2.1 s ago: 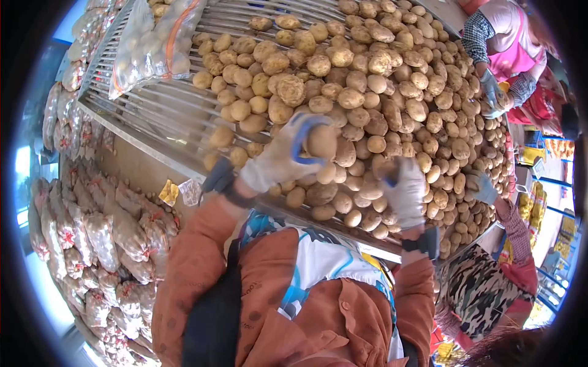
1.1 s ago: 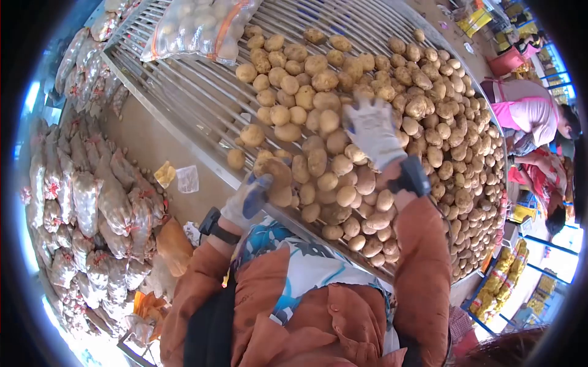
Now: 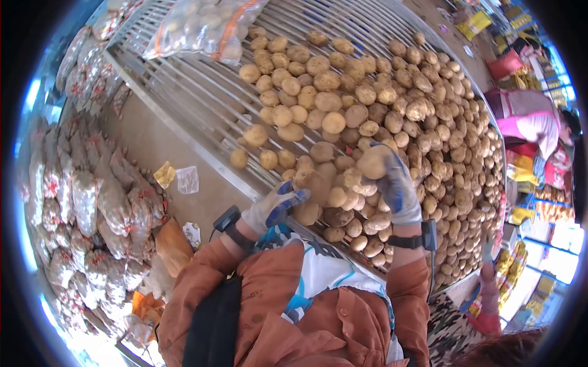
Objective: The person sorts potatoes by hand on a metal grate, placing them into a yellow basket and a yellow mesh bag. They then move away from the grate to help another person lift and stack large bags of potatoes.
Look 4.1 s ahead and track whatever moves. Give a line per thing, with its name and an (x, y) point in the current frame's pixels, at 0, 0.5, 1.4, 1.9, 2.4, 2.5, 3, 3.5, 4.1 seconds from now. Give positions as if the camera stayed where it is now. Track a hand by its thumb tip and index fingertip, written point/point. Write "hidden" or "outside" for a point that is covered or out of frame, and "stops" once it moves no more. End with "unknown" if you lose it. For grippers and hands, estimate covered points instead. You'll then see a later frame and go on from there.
yellow mesh bag: hidden hidden (281, 354) (249, 315) (251, 320) (252, 326) (246, 334) (248, 341) (272, 348)
round tan potato: (306, 211) (350, 282) hidden hidden hidden hidden hidden hidden hidden
round pale potato: (373, 162) (400, 264) hidden hidden hidden hidden hidden hidden hidden
left hand: (307, 196)/(318, 189) (369, 280)/(369, 274) (353, 318)/(352, 312) (296, 304)/(299, 299) (285, 293)/(288, 289) (280, 292)/(283, 288) (255, 315)/(267, 315) (252, 321)/(260, 319) (270, 329)/(273, 327)
right hand: (384, 163)/(372, 150) (401, 269)/(398, 255) (333, 335)/(332, 330) (245, 316)/(241, 316) (239, 325)/(233, 323) (244, 319)/(239, 318) (242, 319)/(241, 321) (238, 327)/(238, 330) (269, 335)/(268, 332)

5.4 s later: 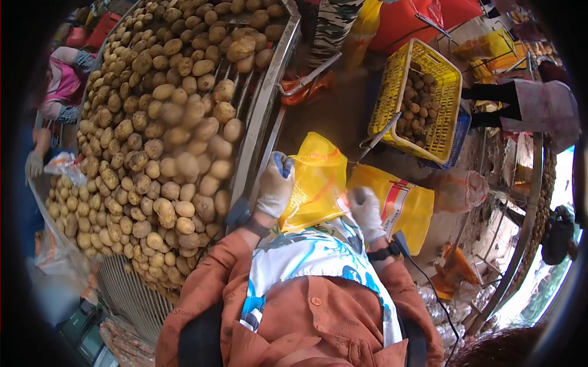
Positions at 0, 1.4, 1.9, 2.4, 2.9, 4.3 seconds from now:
yellow mesh bag: (315, 182) (345, 101) (341, 82) (350, 104) (332, 84) (338, 95)
left hand: (291, 161)/(283, 158) (310, 125)/(309, 113) (310, 98)/(305, 93) (322, 120)/(315, 112) (308, 100)/(300, 96) (312, 135)/(298, 128)
right hand: (347, 196)/(350, 191) (368, 81)/(362, 76) (345, 58)/(339, 53) (370, 81)/(368, 80) (349, 60)/(342, 55) (371, 79)/(369, 69)

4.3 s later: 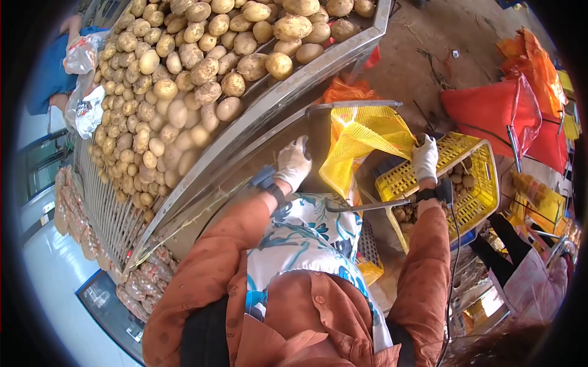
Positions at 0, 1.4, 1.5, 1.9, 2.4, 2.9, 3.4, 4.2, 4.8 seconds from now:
yellow mesh bag: (360, 142) (368, 141) (367, 141) (367, 139) (365, 150) (367, 158) (374, 151) (389, 146) (389, 146)
left hand: (312, 156)/(305, 139) (318, 155)/(308, 142) (322, 173)/(318, 165) (354, 151)/(359, 138) (349, 191)/(348, 167) (338, 193)/(344, 183) (331, 200)/(347, 185) (156, 194)/(147, 182) (152, 190)/(145, 176)
right hand: (413, 146)/(420, 135) (412, 163)/(414, 155) (409, 164)/(411, 156) (405, 159)/(406, 152) (408, 165)/(407, 166) (405, 171)/(404, 172) (402, 171)/(402, 173) (203, 131)/(215, 107) (213, 119)/(233, 99)

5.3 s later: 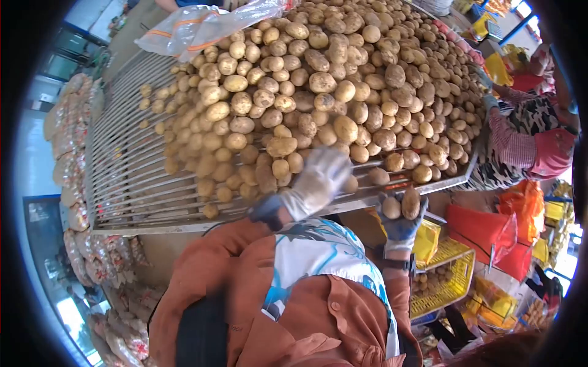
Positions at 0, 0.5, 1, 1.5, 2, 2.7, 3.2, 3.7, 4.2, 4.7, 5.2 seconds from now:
pair of brown potatoes: (401, 206) (404, 215) (410, 259) hidden hidden hidden hidden hidden hidden hidden hidden
large oblong potato: (281, 146) (317, 147) (408, 241) hidden hidden hidden hidden hidden hidden hidden hidden
oval yellow potato: hidden hidden hidden hidden hidden (205, 121) (203, 143) (356, 203) (429, 245) (430, 241) hidden
oval pale potato: hidden hidden hidden hidden hidden (229, 82) (218, 99) (380, 225) (444, 285) (405, 296) (413, 275)
left hand: (336, 181)/(345, 163) (325, 164)/(320, 130) (396, 246)/(419, 226) (323, 194)/(326, 175) (209, 129)/(207, 106) (209, 150)/(207, 125) (211, 153)/(200, 128) (357, 207)/(363, 202) (438, 249)/(433, 244) (427, 244)/(420, 241) (378, 225)/(376, 225)
right hand: (429, 201)/(407, 192) (429, 205)/(403, 198) (434, 255)/(416, 236) (433, 230)/(431, 227) (244, 119)/(234, 104) (224, 89)/(227, 72) (213, 112)/(223, 100) (402, 221)/(383, 213) (447, 285)/(448, 282) (415, 297)/(412, 294) (416, 270)/(417, 268)

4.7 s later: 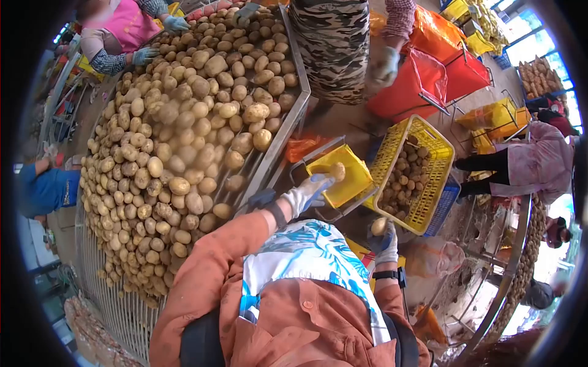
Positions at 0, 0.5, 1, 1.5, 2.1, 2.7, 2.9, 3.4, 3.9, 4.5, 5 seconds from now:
oval pale potato: (379, 227) (355, 211) (252, 162) hidden hidden hidden hidden hidden hidden hidden hidden
round rough potato: hidden hidden hidden hidden hidden (127, 222) (153, 257) (165, 244) (170, 259) (156, 276) (143, 277)
left hand: (331, 179)/(329, 180) (264, 218)/(269, 216) (234, 234)/(236, 228) (202, 261)/(200, 252) (160, 292)/(156, 286) (141, 258)/(144, 246) (160, 253)/(153, 240) (167, 252)/(154, 239) (174, 266)/(168, 249) (144, 283)/(148, 267) (141, 291)/(137, 274)
right hand: (390, 218)/(384, 218) (350, 206)/(352, 203) (249, 148)/(246, 149) (192, 113)/(189, 118) (126, 193)/(126, 184) (132, 235)/(124, 214) (153, 268)/(135, 252) (165, 251)/(164, 235) (179, 257)/(171, 235) (166, 250)/(167, 245) (145, 274)/(144, 266)

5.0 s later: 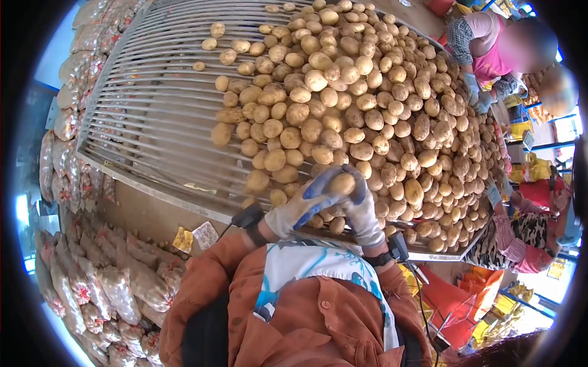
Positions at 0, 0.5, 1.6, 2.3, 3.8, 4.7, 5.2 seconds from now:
round rough potato: (342, 184) (384, 167) (353, 166) (414, 270) hidden hidden hidden
oval golden potato: hidden hidden (304, 150) (406, 241) hidden hidden hidden
large knobbly potato: hidden hidden (335, 136) (428, 245) hidden hidden hidden
left hand: (334, 196)/(341, 172) (251, 151)/(251, 136) (305, 166)/(300, 139) (400, 256)/(418, 225) (288, 171)/(286, 153) (179, 286)/(169, 283) (112, 223)/(107, 217)
right hand: (346, 187)/(344, 173) (375, 162)/(381, 151) (343, 146)/(337, 135) (435, 257)/(419, 239) (433, 243)/(435, 236) (242, 149)/(235, 124) (193, 133)/(200, 111)

